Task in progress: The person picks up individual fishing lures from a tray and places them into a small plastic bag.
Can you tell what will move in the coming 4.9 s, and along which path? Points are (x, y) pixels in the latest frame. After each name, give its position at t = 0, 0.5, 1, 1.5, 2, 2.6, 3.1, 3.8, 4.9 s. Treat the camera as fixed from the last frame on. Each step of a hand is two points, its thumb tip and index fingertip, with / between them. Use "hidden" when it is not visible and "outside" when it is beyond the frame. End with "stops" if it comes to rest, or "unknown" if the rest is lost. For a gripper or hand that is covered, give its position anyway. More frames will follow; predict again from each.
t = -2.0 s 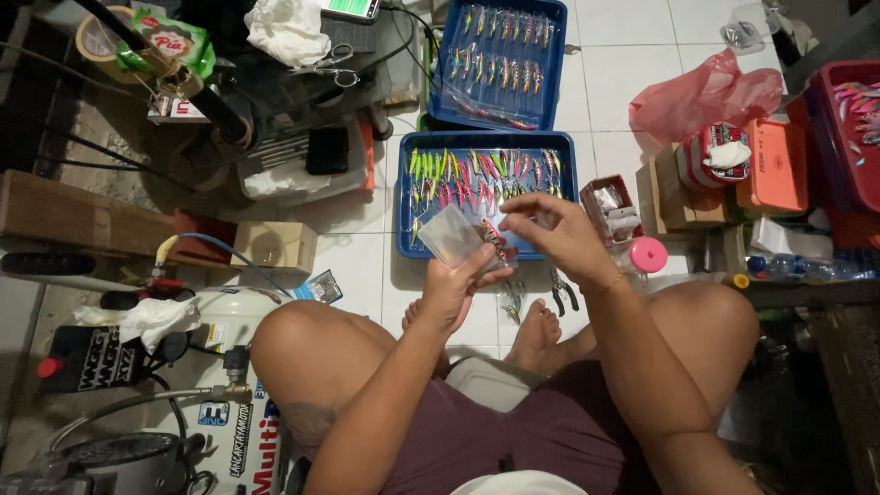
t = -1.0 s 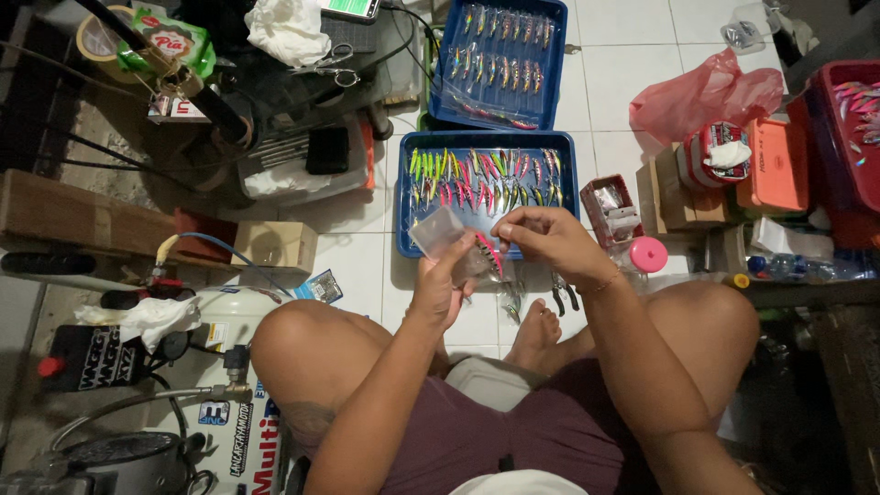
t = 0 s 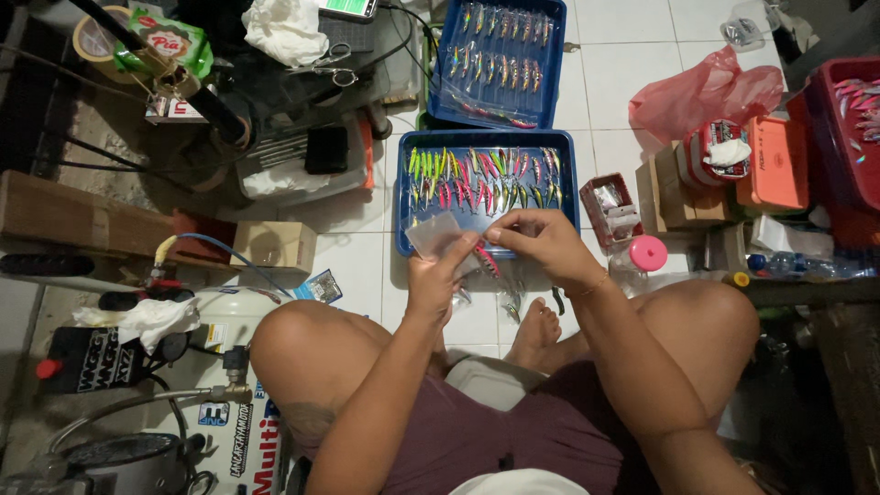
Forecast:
stack of clear plastic bags: (435, 235) (434, 233) (446, 234) (412, 229) (400, 226) (437, 228) (443, 226) (442, 226) (423, 221)
pink striped fishing lure: (487, 260) (487, 266) (491, 254) (495, 241) (465, 252) (476, 224) (476, 239) (473, 241) hidden
small clear plastic bag: (485, 258) (484, 262) (484, 239) (491, 238) (462, 250) (473, 223) (474, 236) (472, 239) (478, 232)
left hand: (480, 234)/(468, 235) (483, 233)/(468, 231) (488, 240)/(477, 237) (433, 225)/(440, 224) (427, 230)/(427, 235) (465, 247)/(456, 243) (468, 239)/(463, 237) (463, 239)/(456, 234) (452, 229)/(446, 226)
right hand: (488, 234)/(485, 232) (486, 233)/(486, 236) (495, 223)/(494, 223) (498, 214)/(495, 210) (472, 228)/(467, 220) (494, 222)/(489, 198) (483, 223)/(478, 226) (481, 229)/(477, 228) (506, 226)/(509, 227)

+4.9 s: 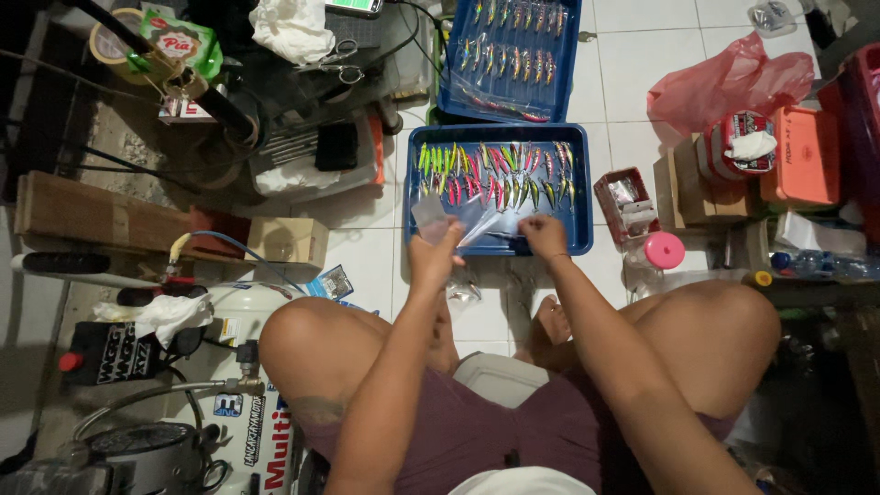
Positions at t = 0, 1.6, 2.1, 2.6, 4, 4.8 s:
stack of clear plastic bags: (430, 219) hidden (308, 211) (439, 212) (432, 236) (463, 248)
small clear plastic bag: hidden hidden hidden hidden (472, 242) (492, 234)
right hand: (518, 222)/(521, 222) outside (784, 461)/(789, 455) (759, 487)/(756, 486) (487, 226)/(488, 218) (500, 239)/(502, 230)

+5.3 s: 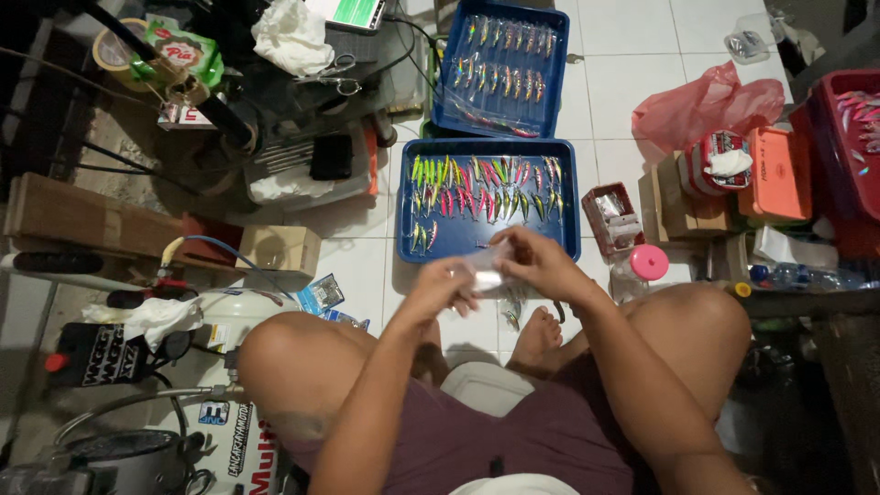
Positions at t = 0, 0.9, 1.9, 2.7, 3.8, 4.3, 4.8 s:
stack of clear plastic bags: (474, 272) (479, 277) (412, 238) (410, 242) (459, 264) (454, 262) (445, 256)
pink striped fishing lure: hidden hidden (491, 247) (491, 205) (528, 246) (514, 249) (493, 260)
small clear plastic bag: hidden hidden (405, 207) (395, 226) (499, 294) (465, 284) (437, 283)
left hand: (476, 272)/(476, 269) (489, 275)/(492, 276) (434, 235)/(435, 238) (446, 237)/(436, 237) (497, 272)/(492, 260) (492, 269)/(489, 258) (479, 256)/(480, 252)
right hand: (492, 271)/(484, 244) (489, 258)/(475, 242) (497, 250)/(498, 243) (496, 209)/(500, 203) (530, 230)/(529, 224) (518, 236)/(513, 231) (507, 246)/(503, 241)

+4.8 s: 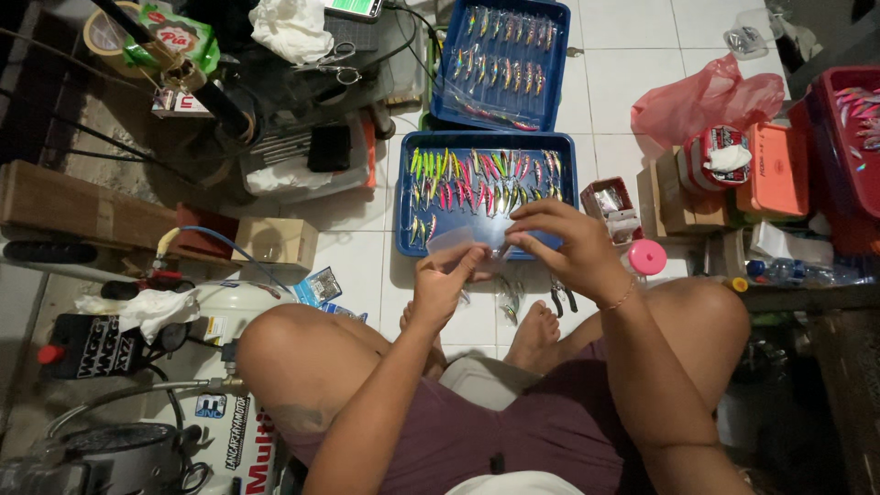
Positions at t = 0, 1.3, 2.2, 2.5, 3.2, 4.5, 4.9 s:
stack of clear plastic bags: (450, 247) (396, 223) (350, 240) (349, 238) (364, 235) (454, 258) (446, 256)
pink striped fishing lure: (500, 252) hidden hidden (487, 305) stops
pink and white fishing lure: (432, 227) (432, 227) (432, 227) (432, 227) (474, 206) (530, 244) (509, 245)
small clear plastic bag: (495, 254) (472, 270) (470, 291) (487, 303) stops
left hand: (484, 248)/(485, 244) (416, 228)/(422, 222) (378, 224)/(384, 220) (377, 223)/(385, 220) (401, 219)/(402, 220) (498, 257)/(500, 250) (486, 251)/(485, 247)
right hand: (515, 237)/(510, 233) (481, 272)/(469, 266) (463, 279)/(468, 286) (449, 220)/(453, 220) (468, 219)/(472, 218) (527, 227)/(523, 224) (514, 230)/(508, 227)

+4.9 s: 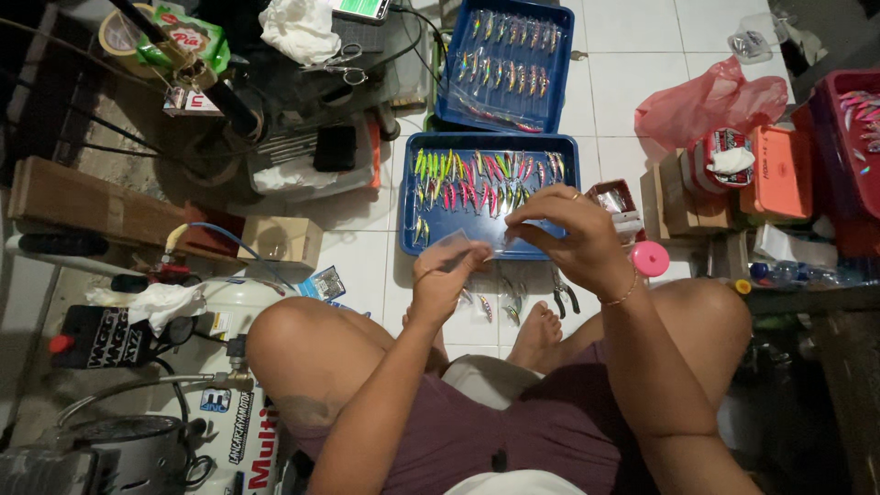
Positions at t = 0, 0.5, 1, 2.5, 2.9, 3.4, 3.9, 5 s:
stack of clear plastic bags: (445, 253) (434, 242) (446, 241) (338, 239) (341, 240) (353, 236) (415, 230) (463, 251)
pink and white fishing lure: (506, 239) (485, 254) (489, 252) (487, 306) stops
yellow-green fishing lure: (425, 230) (425, 230) (425, 230) (425, 230) (425, 230) (478, 215) (519, 161) (552, 217)
small clear plastic bag: (498, 249) (484, 256) (489, 254) (487, 303) stops
small clear plastic bag: hidden hidden hidden hidden hidden hidden (461, 218) (523, 243)
left hand: (485, 248)/(484, 244) (469, 240)/(473, 241) (491, 261)/(483, 244) (361, 225)/(374, 214) (371, 214)/(377, 212) (388, 217)/(394, 214) (457, 224)/(450, 225) (505, 249)/(502, 242)
right hand: (512, 227)/(506, 223) (504, 244)/(492, 226) (508, 243)/(482, 225) (446, 239)/(446, 240) (428, 220)/(436, 222) (477, 221)/(480, 220) (521, 157)/(528, 145) (560, 216)/(558, 208)

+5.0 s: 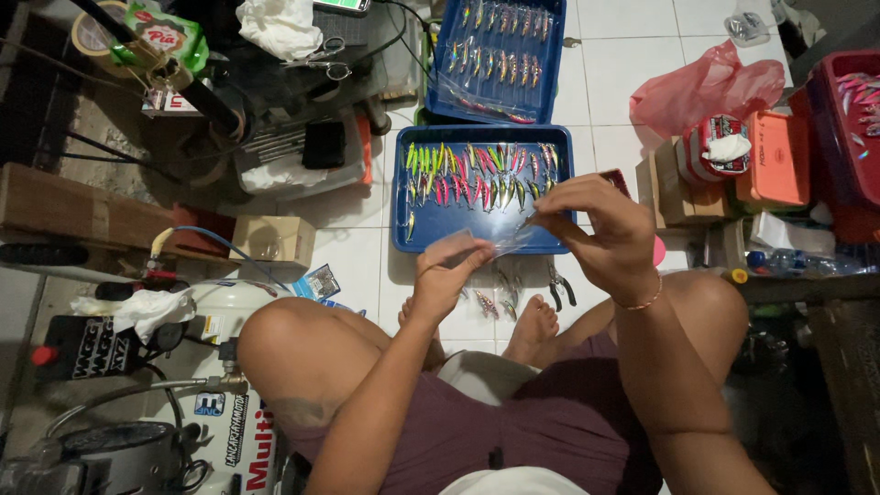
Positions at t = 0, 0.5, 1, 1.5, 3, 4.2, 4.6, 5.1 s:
stack of clear plastic bags: (450, 250) (451, 250) (447, 248) (426, 238) (345, 240) (332, 240) (360, 235) (453, 247)
yellow-green fishing lure: (529, 220) (531, 221) (515, 236) (483, 239) (463, 311) stops
yellow-green fishing lure: (410, 226) (410, 226) (410, 226) (410, 226) (410, 226) (428, 214) (491, 164) (548, 216)
small clear plastic bag: (510, 241) (513, 241) (502, 244) (477, 245) (462, 311) stops
small clear plastic bag: hidden hidden hidden hidden hidden (393, 205) (419, 218) (521, 238)
left hand: (492, 247)/(489, 241) (494, 248)/(490, 240) (489, 248)/(488, 243) (466, 234)/(475, 234) (364, 223)/(369, 212) (366, 220)/(375, 218) (401, 216)/(400, 216) (493, 250)/(490, 243)
right hand: (543, 215)/(540, 207) (546, 215)/(543, 210) (521, 228)/(518, 223) (495, 238)/(492, 219) (466, 309)/(459, 300) (432, 211)/(436, 211) (494, 154)/(500, 149) (555, 206)/(564, 197)

